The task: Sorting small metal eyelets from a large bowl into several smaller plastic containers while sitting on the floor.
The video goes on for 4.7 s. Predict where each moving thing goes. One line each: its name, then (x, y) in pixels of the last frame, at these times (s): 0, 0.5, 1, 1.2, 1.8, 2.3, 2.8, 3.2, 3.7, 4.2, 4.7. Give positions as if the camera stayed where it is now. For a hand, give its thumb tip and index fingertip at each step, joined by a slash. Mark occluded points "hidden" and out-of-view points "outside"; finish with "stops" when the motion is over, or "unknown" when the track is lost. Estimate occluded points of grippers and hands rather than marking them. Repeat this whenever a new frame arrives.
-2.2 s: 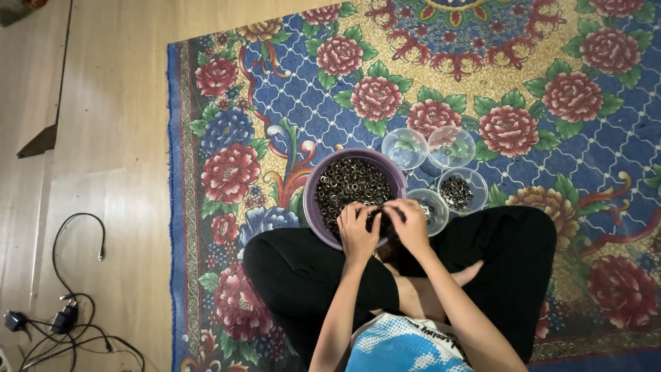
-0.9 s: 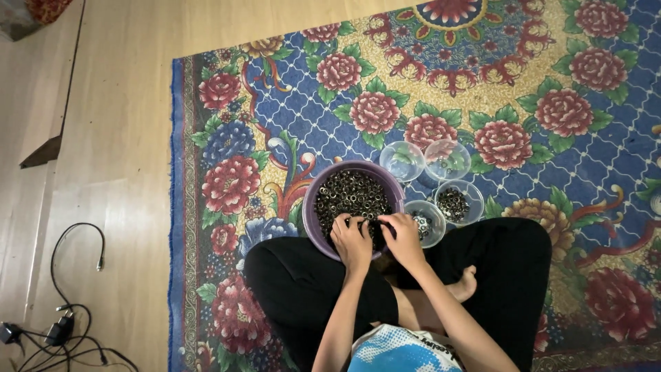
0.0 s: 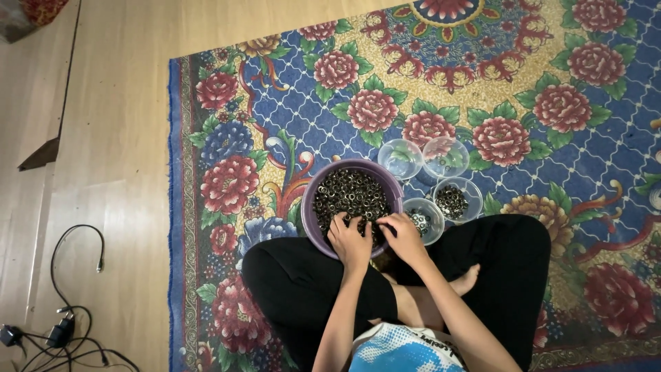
small metal eyelet: hidden (376, 218) (399, 212) (418, 213) hidden hidden hidden hidden hidden hidden hidden
small metal eyelet: hidden hidden hidden hidden hidden (370, 224) (400, 208) hidden hidden hidden hidden
small metal eyelet: hidden hidden hidden hidden hidden hidden hidden (343, 223) (366, 227) (368, 225) hidden
left hand: (370, 224)/(362, 223) (375, 220)/(372, 224) (368, 222)/(364, 219) (369, 224)/(362, 220) (367, 218)/(362, 221) (361, 220)/(372, 229) (348, 231)/(341, 223) (346, 223)/(343, 226) (365, 234)/(363, 226) (368, 233)/(366, 223) (374, 236)/(367, 228)
right hand: (381, 228)/(377, 224) (379, 227)/(376, 218) (399, 214)/(398, 212) (415, 213)/(417, 217) (383, 223)/(383, 220) (374, 228)/(374, 226) (401, 210)/(397, 210) (387, 221)/(383, 217) (370, 233)/(366, 225) (372, 228)/(366, 225) (382, 228)/(378, 223)

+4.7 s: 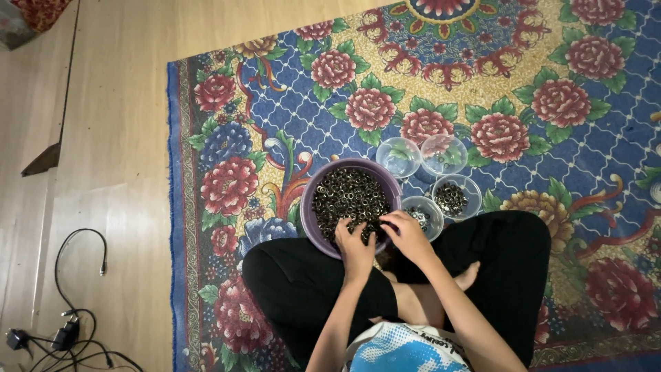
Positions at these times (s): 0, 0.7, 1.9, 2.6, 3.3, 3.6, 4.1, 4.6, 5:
small metal eyelet: hidden (371, 225) (363, 225) (449, 189) hidden hidden hidden hidden hidden
small metal eyelet: hidden hidden hidden hidden (369, 220) (371, 219) (382, 220) (421, 205) hidden
left hand: (375, 235)/(367, 227) (372, 226)/(370, 231) (362, 224)/(365, 233) (371, 228)/(366, 226) (368, 225)/(368, 221) (370, 226)/(370, 221) (368, 224)/(369, 223) (373, 228)/(371, 224) (378, 230)/(378, 230)
right hand: (382, 226)/(379, 221) (374, 232)/(371, 224) (369, 238)/(367, 225) (447, 195)/(448, 186) (377, 228)/(372, 219) (375, 228)/(372, 218) (383, 220)/(383, 220) (422, 207)/(429, 205) (384, 228)/(382, 218)

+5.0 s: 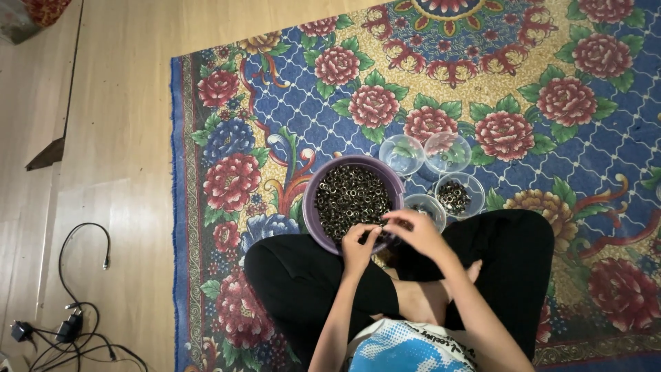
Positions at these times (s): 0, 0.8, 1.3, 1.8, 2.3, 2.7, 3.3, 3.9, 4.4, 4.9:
small metal eyelet: (381, 227) (458, 190) hidden hidden hidden hidden hidden hidden hidden hidden
small metal eyelet: hidden hidden hidden (377, 219) (377, 217) (390, 213) (468, 193) hidden hidden hidden
small metal eyelet: hidden hidden hidden hidden hidden hidden hidden (379, 224) (456, 192) hidden
left hand: (380, 229)/(380, 229) (379, 225)/(372, 222) (382, 231)/(375, 229) (381, 222)/(377, 225) (380, 224)/(372, 218) (382, 225)/(377, 220) (383, 226)/(376, 217) (384, 230)/(377, 217) (380, 226)/(369, 224) (379, 225)/(374, 227)
right hand: (385, 227)/(383, 217) (457, 196)/(461, 184) (389, 220)/(384, 217) (384, 225)/(378, 217) (386, 222)/(380, 217) (392, 217)/(391, 212) (465, 193)/(474, 194) (383, 228)/(382, 225) (456, 196)/(459, 191) (463, 200)/(467, 186)

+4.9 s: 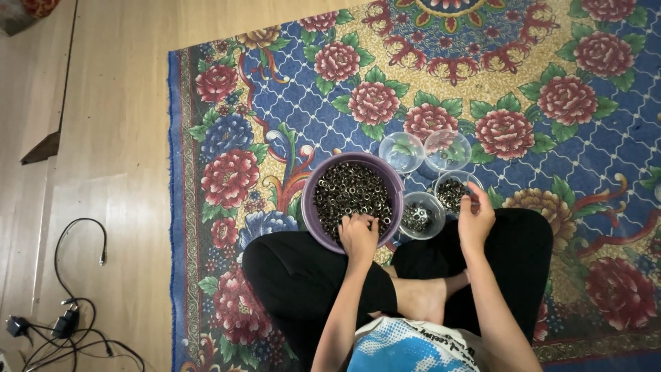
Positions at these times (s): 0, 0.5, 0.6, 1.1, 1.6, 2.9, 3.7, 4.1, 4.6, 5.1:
small metal eyelet: hidden hidden hidden hidden hidden hidden (377, 210) (384, 210) (453, 192) hidden
left hand: (379, 222)/(374, 223) (380, 223)/(376, 224) (380, 223)/(376, 223) (380, 225)/(376, 223) (375, 215)/(375, 220) (358, 217)/(359, 218) (375, 213)/(373, 217) (365, 217)/(365, 220) (373, 219)/(374, 222) (380, 224)/(380, 224)
right hand: (464, 197)/(468, 183) (397, 212)/(392, 206) (389, 223)/(383, 216) (385, 228)/(382, 219) (379, 226)/(378, 213) (394, 214)/(391, 204) (382, 216)/(379, 210) (386, 216)/(383, 208) (457, 190)/(463, 193) (385, 225)/(382, 222)

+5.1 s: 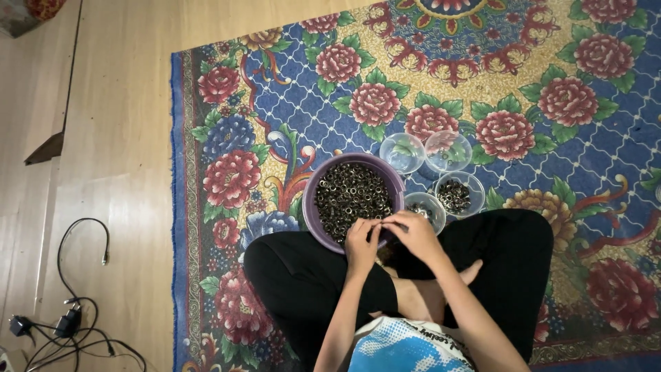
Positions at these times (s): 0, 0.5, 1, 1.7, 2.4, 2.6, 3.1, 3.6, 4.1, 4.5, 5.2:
small metal eyelet: (381, 223) (453, 184) hidden hidden hidden hidden hidden hidden hidden hidden hidden
small metal eyelet: hidden hidden (357, 219) (360, 217) (364, 218) (372, 210) (440, 172) hidden hidden hidden hidden
small metal eyelet: hidden hidden hidden hidden hidden hidden hidden (364, 220) (384, 205) (442, 189) hidden
left hand: (381, 226)/(381, 226) (350, 229)/(342, 225) (359, 222)/(360, 222) (358, 221)/(360, 219) (364, 225)/(362, 219) (364, 225)/(361, 217) (364, 225)/(362, 216) (364, 227)/(363, 218) (363, 226)/(363, 218) stops
right hand: (386, 227)/(383, 225) (452, 185)/(455, 185) (384, 194)/(384, 187) (367, 220)/(361, 215) (369, 218)/(364, 217) (372, 216)/(369, 206) (443, 173)/(445, 165) (363, 227)/(363, 218) (385, 204)/(385, 200) (441, 187)/(449, 188) (373, 218)/(371, 220)

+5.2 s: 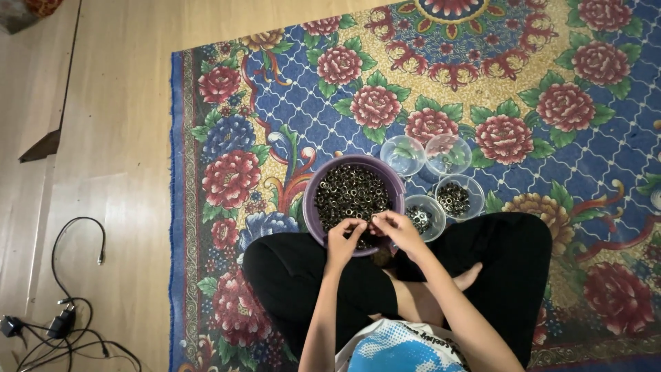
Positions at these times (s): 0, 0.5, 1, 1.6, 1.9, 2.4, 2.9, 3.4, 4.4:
small metal eyelet: (373, 219) (422, 202) hidden hidden hidden hidden hidden hidden hidden
small metal eyelet: hidden hidden hidden hidden (362, 217) (365, 219) (367, 217) (371, 216) (411, 203)
right hand: (373, 219)/(372, 221) (429, 193)/(426, 197) (379, 218)/(376, 218) (395, 212)/(398, 212) (369, 230)/(363, 218) (373, 230)/(368, 223) (368, 221)/(367, 215) (373, 213)/(370, 216) (409, 202)/(412, 215)

